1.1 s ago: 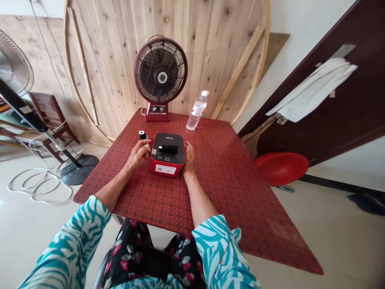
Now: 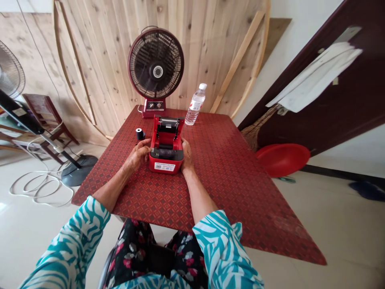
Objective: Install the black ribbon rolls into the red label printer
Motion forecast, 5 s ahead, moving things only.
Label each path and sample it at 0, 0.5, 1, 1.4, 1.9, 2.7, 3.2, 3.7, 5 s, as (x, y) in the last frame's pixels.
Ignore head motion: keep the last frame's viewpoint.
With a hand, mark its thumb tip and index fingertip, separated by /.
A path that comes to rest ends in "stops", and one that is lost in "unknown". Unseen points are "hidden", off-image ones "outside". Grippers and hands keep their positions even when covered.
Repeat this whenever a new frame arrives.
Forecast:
black ribbon roll: (140, 134) (140, 134) (140, 134) (140, 134) (140, 134) (138, 133) (144, 127) (165, 140) (166, 148)
black ribbon roll: (166, 148) (166, 148) (162, 143) (165, 142) (133, 143) (141, 145) stops
left hand: (150, 149)/(150, 142) (167, 142)/(168, 142) (162, 145)/(166, 146) (164, 141)/(167, 137) (134, 140)/(129, 135) (141, 137)/(139, 131) (146, 126)/(142, 123) (163, 145)/(165, 143) (160, 147)/(162, 150)

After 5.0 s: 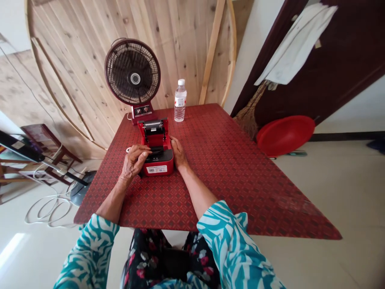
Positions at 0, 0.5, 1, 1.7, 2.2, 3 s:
left hand: (147, 153)/(152, 155) (148, 159)/(150, 154) (143, 157)/(148, 151) (148, 151)/(150, 146) (136, 145)/(139, 142) (138, 152)/(133, 138)

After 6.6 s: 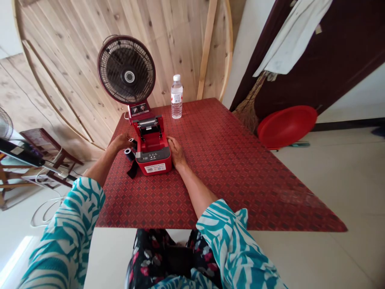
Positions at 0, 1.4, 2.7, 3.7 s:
black ribbon roll: (130, 155) (134, 156) (153, 150) (155, 153)
left hand: (134, 144)/(131, 141) (135, 155)/(132, 152) (150, 153)/(158, 150) (140, 128)/(140, 121)
right hand: (168, 139)/(163, 138) (162, 133)/(158, 134) (175, 139)/(171, 138) (174, 142)/(171, 140)

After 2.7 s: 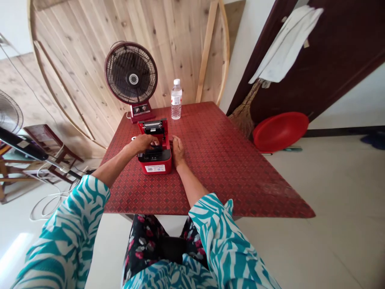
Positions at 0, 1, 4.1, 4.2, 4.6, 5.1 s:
left hand: (151, 149)/(158, 146) (144, 125)/(143, 119) (142, 158)/(143, 151) (141, 158)/(143, 151) (141, 153)/(142, 148) (148, 150)/(158, 148)

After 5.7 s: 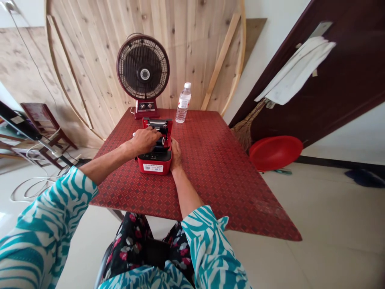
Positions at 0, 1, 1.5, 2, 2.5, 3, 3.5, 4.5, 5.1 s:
black ribbon roll: (134, 135) (134, 135) (134, 135) (125, 131) (157, 142) (154, 145) (155, 148) hidden hidden
black ribbon roll: (159, 140) (130, 143) (130, 142) stops
left hand: (152, 145)/(159, 141) (126, 142)/(127, 136) (135, 142)/(137, 137) (125, 127)/(122, 125) (157, 145)/(161, 138) (153, 146)/(160, 148) (157, 145)/(157, 144) (144, 159)/(149, 151) (141, 150)/(150, 149)
right hand: (173, 141)/(168, 138) (173, 143)/(167, 140) (173, 143)/(167, 140) (173, 142)/(167, 139) (173, 142)/(168, 138) (173, 139)/(168, 138) (173, 140)/(168, 138) (180, 136)/(170, 140) (178, 142)/(170, 146)

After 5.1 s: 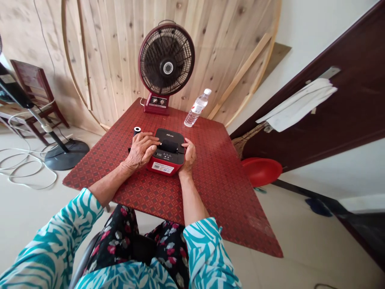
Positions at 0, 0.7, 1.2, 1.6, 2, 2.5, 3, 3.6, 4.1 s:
red label printer: (167, 153) (167, 154) (167, 154) (167, 153) (166, 152) (164, 149) stops
black ribbon roll: hidden hidden hidden hidden (167, 147) (167, 147) (165, 142) (171, 138) (141, 108)
left hand: (155, 146)/(161, 146) (150, 142)/(154, 139) (154, 148)/(154, 135) (153, 149)/(155, 142) (152, 149)/(153, 139) (162, 136)/(162, 133) (165, 146)/(168, 147) (165, 142)/(169, 136) (143, 113)/(139, 105)

